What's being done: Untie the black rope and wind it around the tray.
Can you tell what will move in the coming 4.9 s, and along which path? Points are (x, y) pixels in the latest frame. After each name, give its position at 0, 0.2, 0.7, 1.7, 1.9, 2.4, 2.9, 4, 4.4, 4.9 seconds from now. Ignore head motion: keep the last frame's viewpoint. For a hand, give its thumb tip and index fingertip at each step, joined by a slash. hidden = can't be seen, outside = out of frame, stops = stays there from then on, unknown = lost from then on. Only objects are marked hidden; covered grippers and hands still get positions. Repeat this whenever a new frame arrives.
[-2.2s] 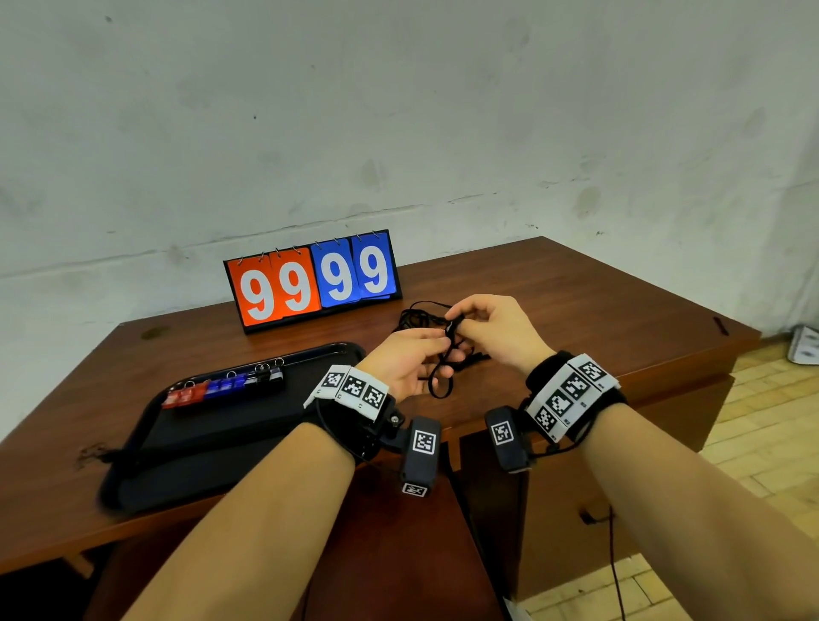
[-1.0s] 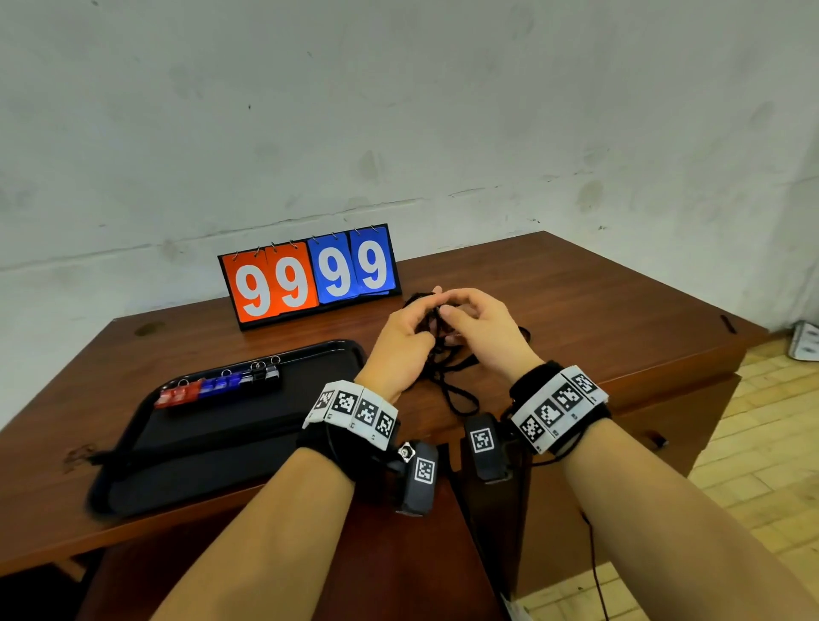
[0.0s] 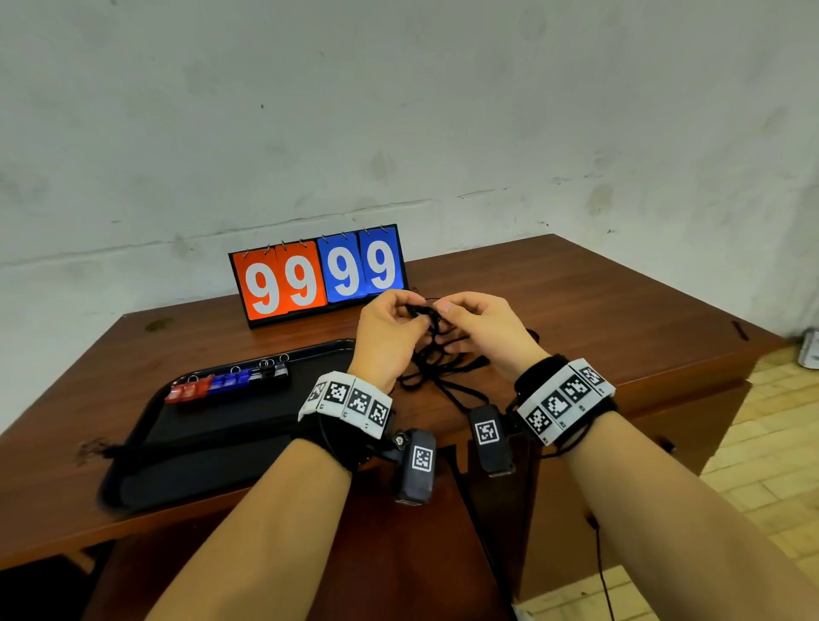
black cord: (433, 341) (429, 343) (429, 336) (404, 284) (376, 278) (253, 329) (238, 400) (258, 430) (295, 423) hidden
left hand: (426, 316)/(425, 302) (427, 322)/(431, 307) (418, 308)/(420, 303) (318, 254)/(327, 257) (252, 256)/(264, 258) (74, 336)/(88, 333) (76, 402)/(81, 401) (116, 434)/(115, 407) (270, 384)/(272, 379) (414, 335)/(423, 332)
right hand: (442, 306)/(433, 307) (428, 320)/(426, 317) (436, 301)/(427, 304) (429, 292)/(423, 297) (435, 286)/(428, 290) (397, 297)/(389, 302) (370, 354)/(370, 356) (386, 396)/(378, 382) (393, 371)/(383, 364) (490, 345)/(481, 335)

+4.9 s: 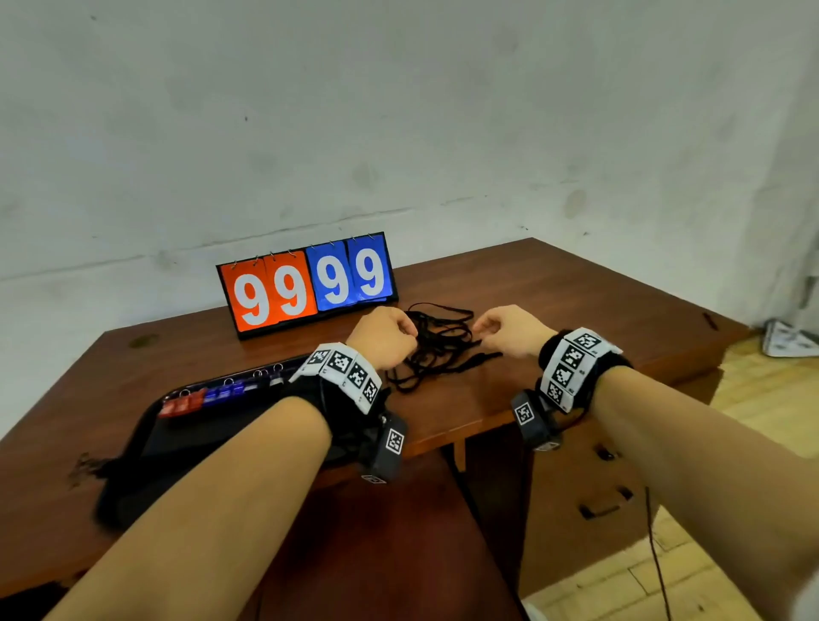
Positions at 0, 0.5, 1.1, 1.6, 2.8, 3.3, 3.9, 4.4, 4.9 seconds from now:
black cord: hidden (440, 338) (433, 319) (430, 276) (437, 298) (432, 294) (437, 298) (410, 318) (330, 271)
left hand: (410, 338)/(419, 335) (436, 355)/(430, 339) (416, 303)/(424, 301) (403, 285)/(410, 283) (431, 260)/(443, 267) (410, 295)/(420, 278) (420, 305)/(425, 306) (411, 275)/(416, 284) (279, 269)/(290, 274)
right hand: (483, 344)/(473, 335) (460, 356)/(443, 343) (455, 322)/(432, 300) (445, 280)/(441, 287) (419, 316)/(416, 295) (431, 297)/(427, 308) (444, 289)/(435, 297) (408, 297)/(397, 277) (368, 266)/(360, 268)

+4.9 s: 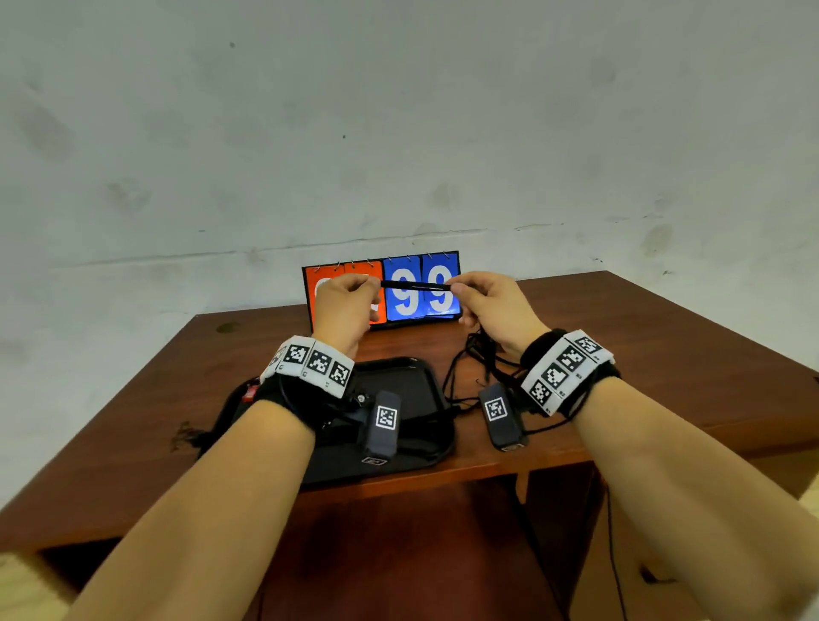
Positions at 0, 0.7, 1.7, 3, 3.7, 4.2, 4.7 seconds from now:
black cord: (429, 287) (307, 367) (309, 430) (340, 434) (340, 434) hidden hidden
left hand: (374, 279)/(383, 285) (199, 375)/(211, 367) (194, 435)/(202, 430) (256, 441)/(270, 431) (351, 405)/(350, 394) (481, 388)/(480, 383) (482, 383)/(498, 385)
right hand: (455, 285)/(446, 286) (420, 349)/(416, 350) (439, 404)/(433, 403) (421, 417)/(405, 409) (443, 381)/(437, 366) (553, 384)/(541, 368) (523, 382)/(510, 368)

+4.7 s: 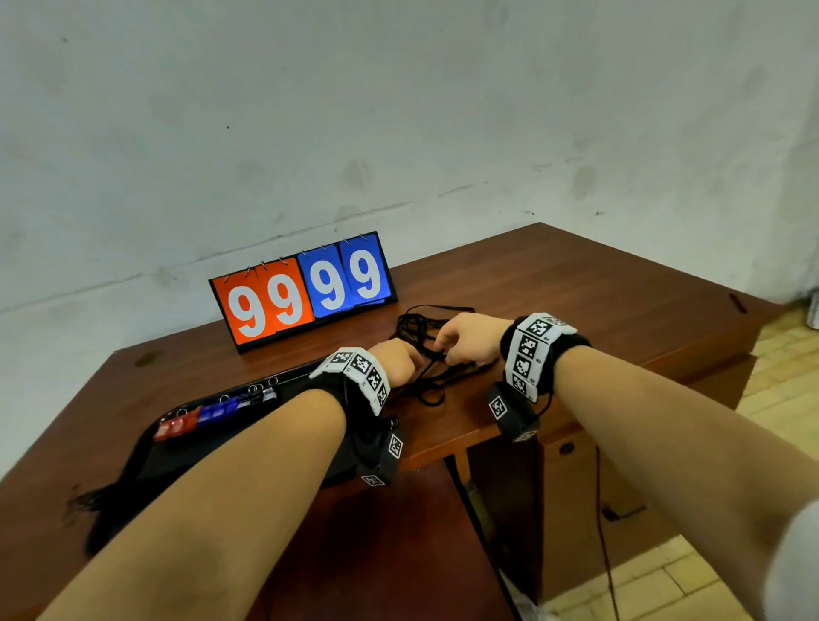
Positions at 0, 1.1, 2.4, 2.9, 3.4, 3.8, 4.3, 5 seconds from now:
black cord: (430, 353) (411, 342) (418, 301) (389, 286) (312, 304) (222, 360) (194, 414) (238, 452)
left hand: (406, 369)/(426, 366) (404, 303)/(415, 292) (350, 292)/(358, 290) (278, 288)/(284, 283) (173, 334)/(183, 321) (55, 397)/(66, 386) (20, 461)/(27, 459) (94, 475)/(96, 475)
right hand: (446, 359)/(434, 347) (404, 331)/(401, 336) (431, 308)/(431, 320) (449, 283)/(440, 296) (388, 299)/(388, 307) (334, 340)/(336, 345) (325, 372)/(330, 373) (361, 383)/(360, 389)

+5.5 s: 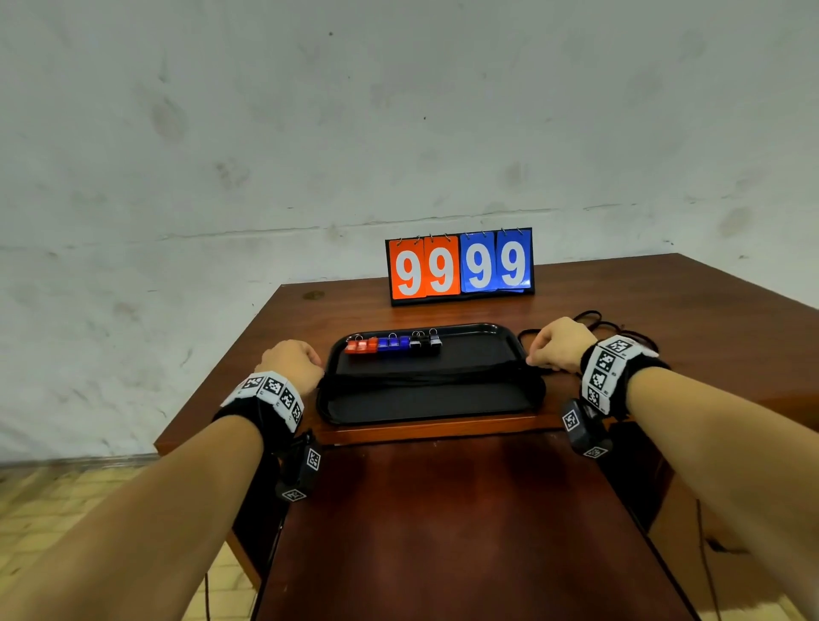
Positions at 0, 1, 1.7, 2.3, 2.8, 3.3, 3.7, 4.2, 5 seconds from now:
black cord: hidden (589, 350) (580, 349) (602, 343) (605, 341) (605, 316) (604, 278) (598, 254) (446, 297)
left hand: (317, 374)/(322, 372) (559, 331)/(566, 337) (570, 349)/(581, 350) (594, 341)/(594, 334) (582, 327)/(583, 316) (607, 289)/(596, 291) (574, 257)/(567, 264) (504, 232)/(505, 240) (326, 290)/(329, 295)
right hand: (528, 360)/(532, 361) (601, 356)/(588, 347) (601, 365)/(589, 364) (603, 346)/(597, 340) (645, 343)/(626, 341) (592, 319)/(583, 286) (609, 280)/(596, 290) (641, 253)/(634, 263) (568, 282)/(565, 290)

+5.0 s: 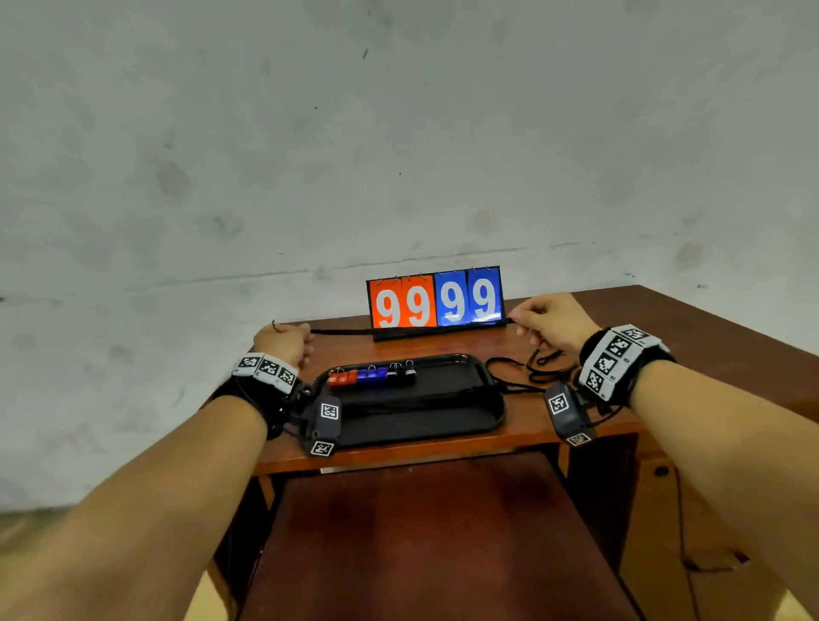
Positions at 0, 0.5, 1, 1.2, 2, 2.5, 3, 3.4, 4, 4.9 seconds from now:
black cord: (409, 329) (391, 364) (391, 395) (392, 402) (399, 403) (453, 394) hidden hidden hidden hidden
black cord: (531, 373) (531, 373) (531, 373) (531, 373) (531, 373) (531, 373) (531, 373) (531, 373) (534, 365) (555, 352)
left hand: (306, 326)/(307, 331) (287, 375)/(289, 373) (294, 393)/(296, 393) (297, 397)/(299, 397) (306, 391)/(303, 386) (447, 346)/(449, 343) (502, 341)/(511, 341) (513, 349)/(520, 349) (499, 350)/(508, 348) (532, 333)/(533, 331)
right hand: (514, 314)/(513, 320) (490, 351)/(488, 355) (491, 380)/(487, 384) (493, 387)/(488, 385) (490, 373)/(492, 368) (562, 349)/(560, 335) (574, 349)/(566, 342) (539, 358)/(531, 350) (532, 366)/(522, 371) (533, 328)/(535, 334)

